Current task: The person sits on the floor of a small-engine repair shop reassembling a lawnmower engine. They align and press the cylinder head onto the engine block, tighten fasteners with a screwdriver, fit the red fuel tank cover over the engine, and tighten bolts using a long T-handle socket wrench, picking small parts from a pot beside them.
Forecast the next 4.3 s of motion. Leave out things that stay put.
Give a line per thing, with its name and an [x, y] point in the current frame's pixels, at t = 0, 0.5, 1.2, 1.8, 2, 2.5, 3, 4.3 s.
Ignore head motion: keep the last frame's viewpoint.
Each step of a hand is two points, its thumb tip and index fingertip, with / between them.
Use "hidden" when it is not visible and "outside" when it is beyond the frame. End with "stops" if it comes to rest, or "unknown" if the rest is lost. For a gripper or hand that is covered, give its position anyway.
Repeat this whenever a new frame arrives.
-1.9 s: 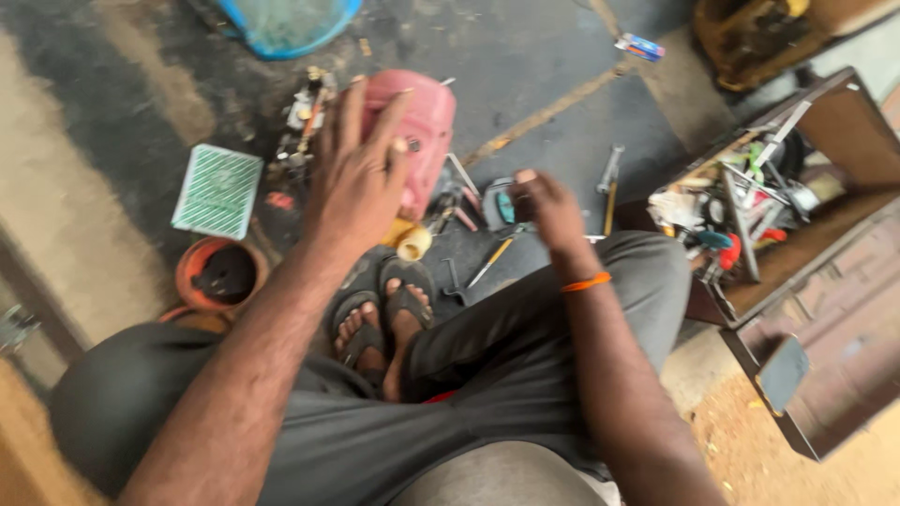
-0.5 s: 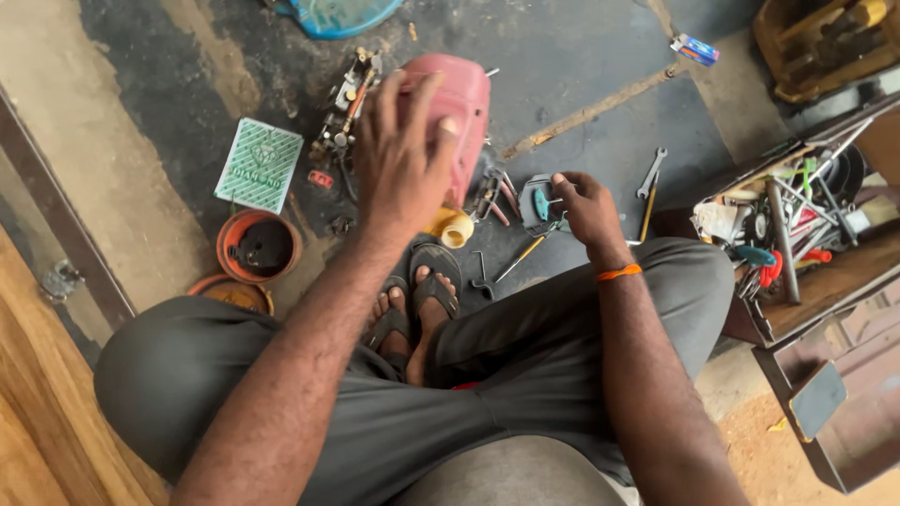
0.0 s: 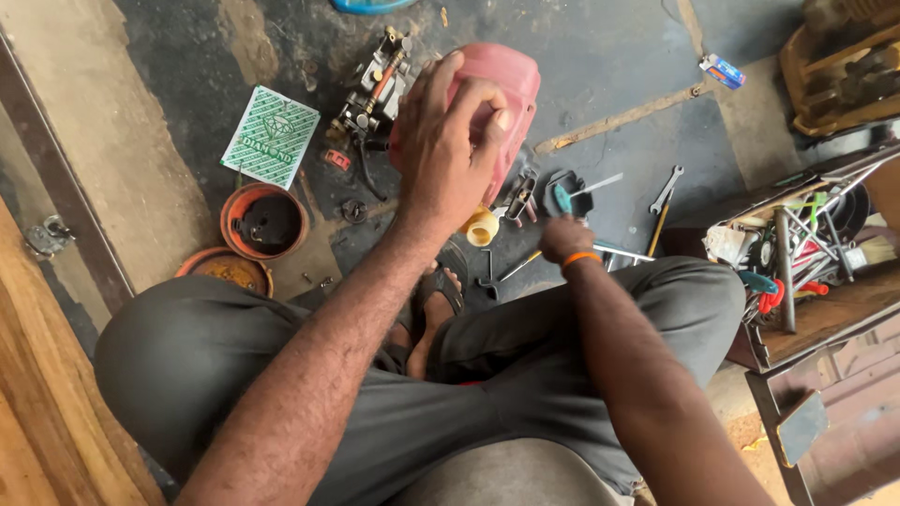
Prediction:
long steel T-handle socket wrench: hidden hidden hidden hidden [539, 149] [704, 35] outside outside
small engine with red cover: [478, 126] [483, 129] [472, 107] [477, 106] [476, 117] [464, 125] [462, 136] [456, 128]
left hand: [505, 118]/[492, 111] [495, 121]/[487, 115] [501, 107]/[496, 99] [502, 104]/[496, 96] [499, 109]/[484, 96] [501, 113]/[485, 104] [487, 110]/[490, 92] [486, 115]/[494, 88]
right hand: [538, 234]/[543, 219] [578, 168]/[584, 159] [509, 199]/[512, 182] [510, 175]/[518, 170] [528, 145]/[527, 162] [638, 122]/[624, 104] [674, 67]/[694, 35] [495, 69]/[519, 58]

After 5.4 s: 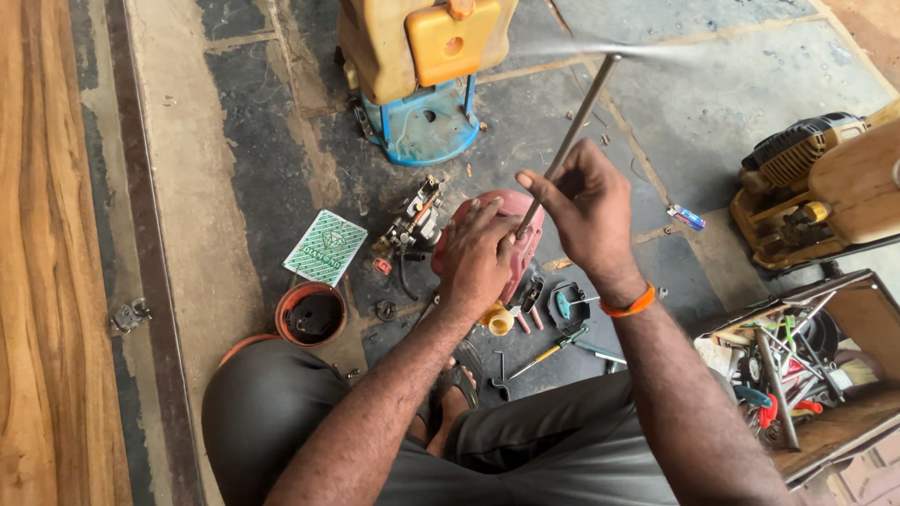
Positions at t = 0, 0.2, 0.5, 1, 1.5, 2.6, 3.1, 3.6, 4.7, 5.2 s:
long steel T-handle socket wrench: [567, 143] [573, 142] [558, 140] [588, 160] [547, 146] [565, 134] [562, 145] [535, 125] [567, 124] [548, 127]
left hand: [511, 237]/[520, 221] [509, 238]/[519, 221] [510, 240]/[521, 221] [510, 240]/[521, 219] [510, 238]/[518, 223] [522, 236]/[520, 223] [545, 284]/[520, 208] [532, 270]/[515, 205] stops
right hand: [523, 175]/[552, 179] [521, 180]/[531, 160] [543, 185]/[529, 168] [525, 183]/[544, 161] [535, 195]/[523, 180] [536, 179]/[535, 170] [615, 68]/[519, 64] outside outside outside

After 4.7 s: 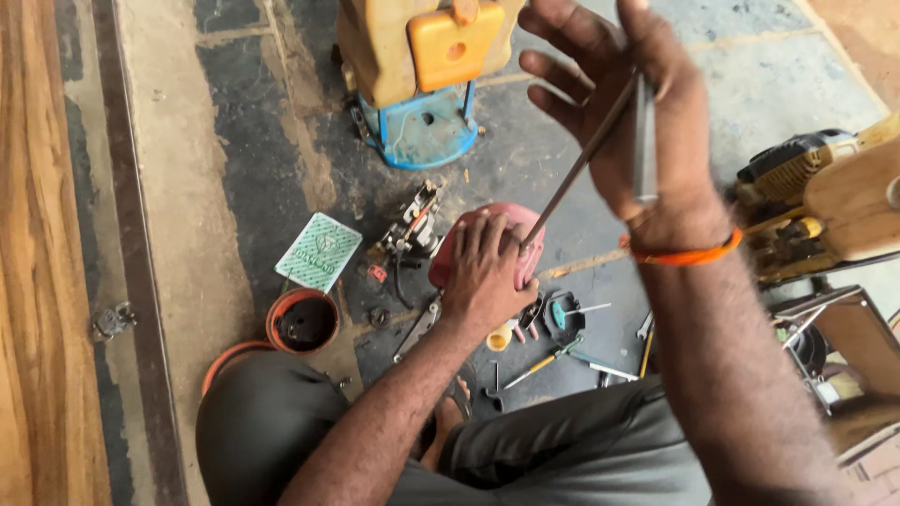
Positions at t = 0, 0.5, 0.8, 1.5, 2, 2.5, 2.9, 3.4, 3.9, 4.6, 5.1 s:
long steel T-handle socket wrench: [582, 159] [563, 161] [568, 160] [572, 155] [577, 164] [559, 160] [560, 174] [566, 179] [571, 168] [573, 170] [572, 176]
right hand: [646, 1]/[546, 5] outside [554, 50]/[579, 50] [584, 41]/[625, 13] [614, 102]/[543, 59] [604, 60]/[555, 88] [585, 137]/[574, 69] [516, 127]/[600, 97] [576, 89]/[607, 96] [621, 57]/outside [566, 169]/[597, 110]

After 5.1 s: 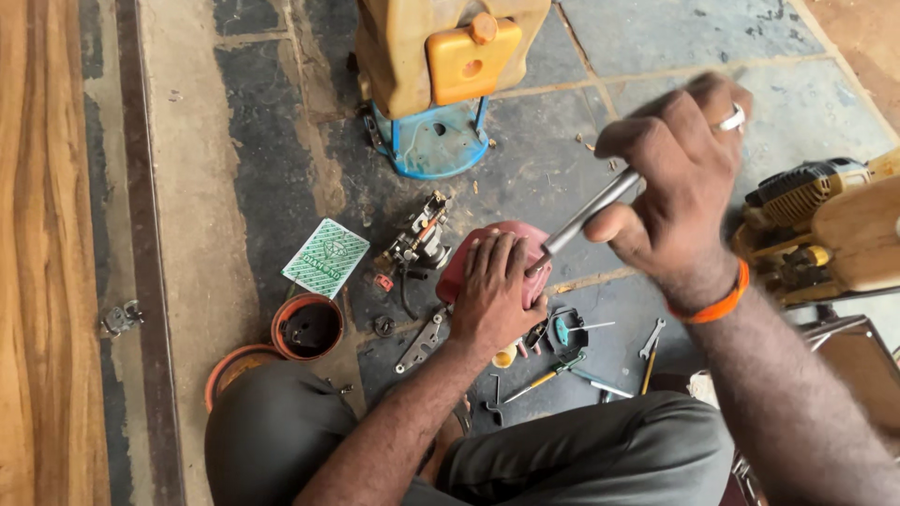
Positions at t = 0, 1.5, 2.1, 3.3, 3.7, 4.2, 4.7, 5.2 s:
long steel T-handle socket wrench: [591, 218] [573, 245] [599, 220] [645, 292] [638, 296] [616, 294] stops
small engine with red cover: [496, 278] [497, 280] [498, 277] [495, 280] [511, 285] [512, 293] [502, 291] [497, 287]
left hand: [541, 301]/[521, 239] [542, 296]/[519, 238] [540, 292]/[518, 236] [512, 307]/[503, 232] [557, 303]/[509, 241] [544, 296]/[515, 238] [536, 304]/[485, 223] [496, 271]/[464, 243]
right hand: [586, 214]/[617, 153] [580, 216]/[548, 228] [601, 133]/[579, 144] [683, 311]/[675, 306] [666, 314]/[662, 309] [662, 309]/[652, 316] [580, 316]/[585, 298] [546, 323]/[545, 309]

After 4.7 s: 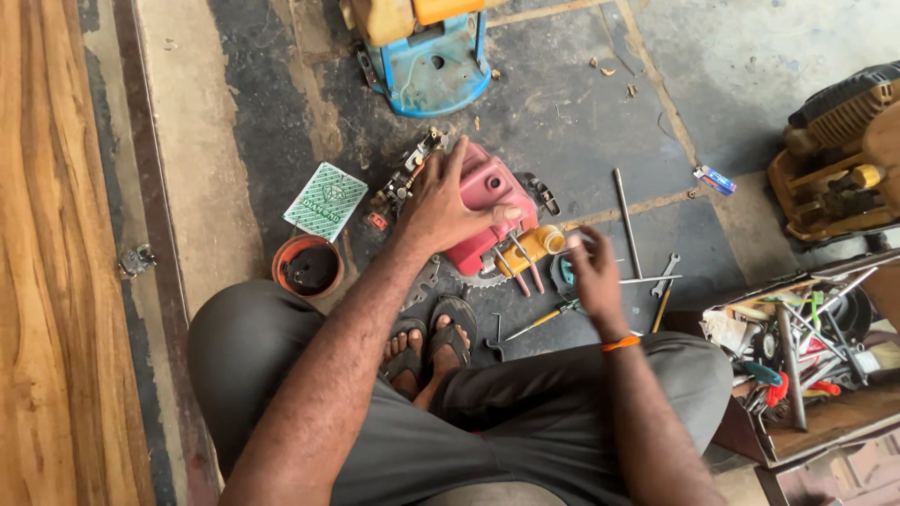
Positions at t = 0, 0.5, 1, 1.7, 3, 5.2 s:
small metal carburetor: [136, 260] [136, 260] [136, 260] [136, 260] [136, 260] [175, 268]
left hand: [513, 218]/[459, 136] [470, 184]/[446, 164] [463, 179]/[438, 163] [297, 170]/[281, 129] [319, 355]/[348, 359] [188, 236]/[173, 232]
right hand: [570, 236]/[579, 220] [533, 244]/[537, 234] [542, 246]/[553, 229] [611, 235]/[593, 231] [630, 323]/[667, 333] [684, 313]/[692, 326]

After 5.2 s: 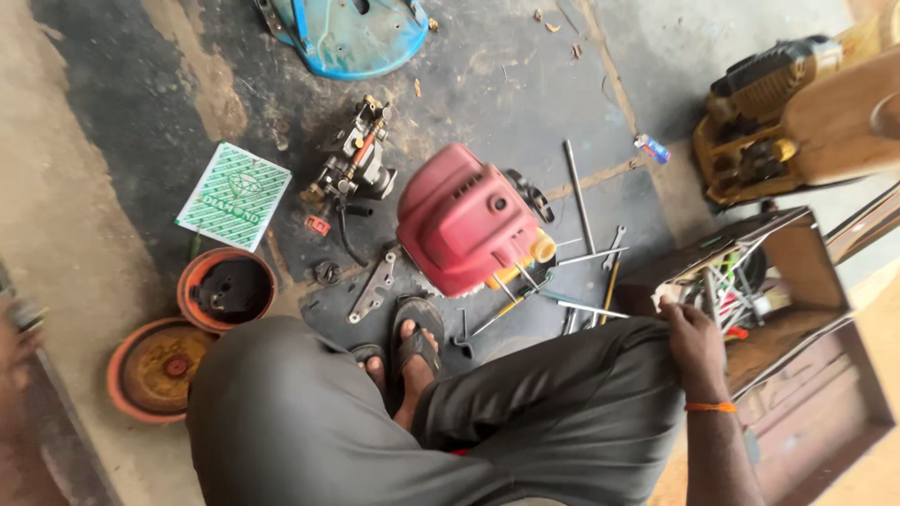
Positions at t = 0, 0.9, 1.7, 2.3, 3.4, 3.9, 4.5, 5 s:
small metal carburetor: [24, 318] [575, 341] [537, 305] stops
left hand: [38, 274]/[6, 269] [574, 337]/[545, 307] [505, 268]/[454, 183] [500, 280]/[455, 191] [509, 280]/[459, 191] stops
right hand: [663, 298]/[665, 306] [537, 362]/[560, 301] [535, 326]/[546, 286] [541, 330]/[549, 289] [542, 326]/[548, 286] stops

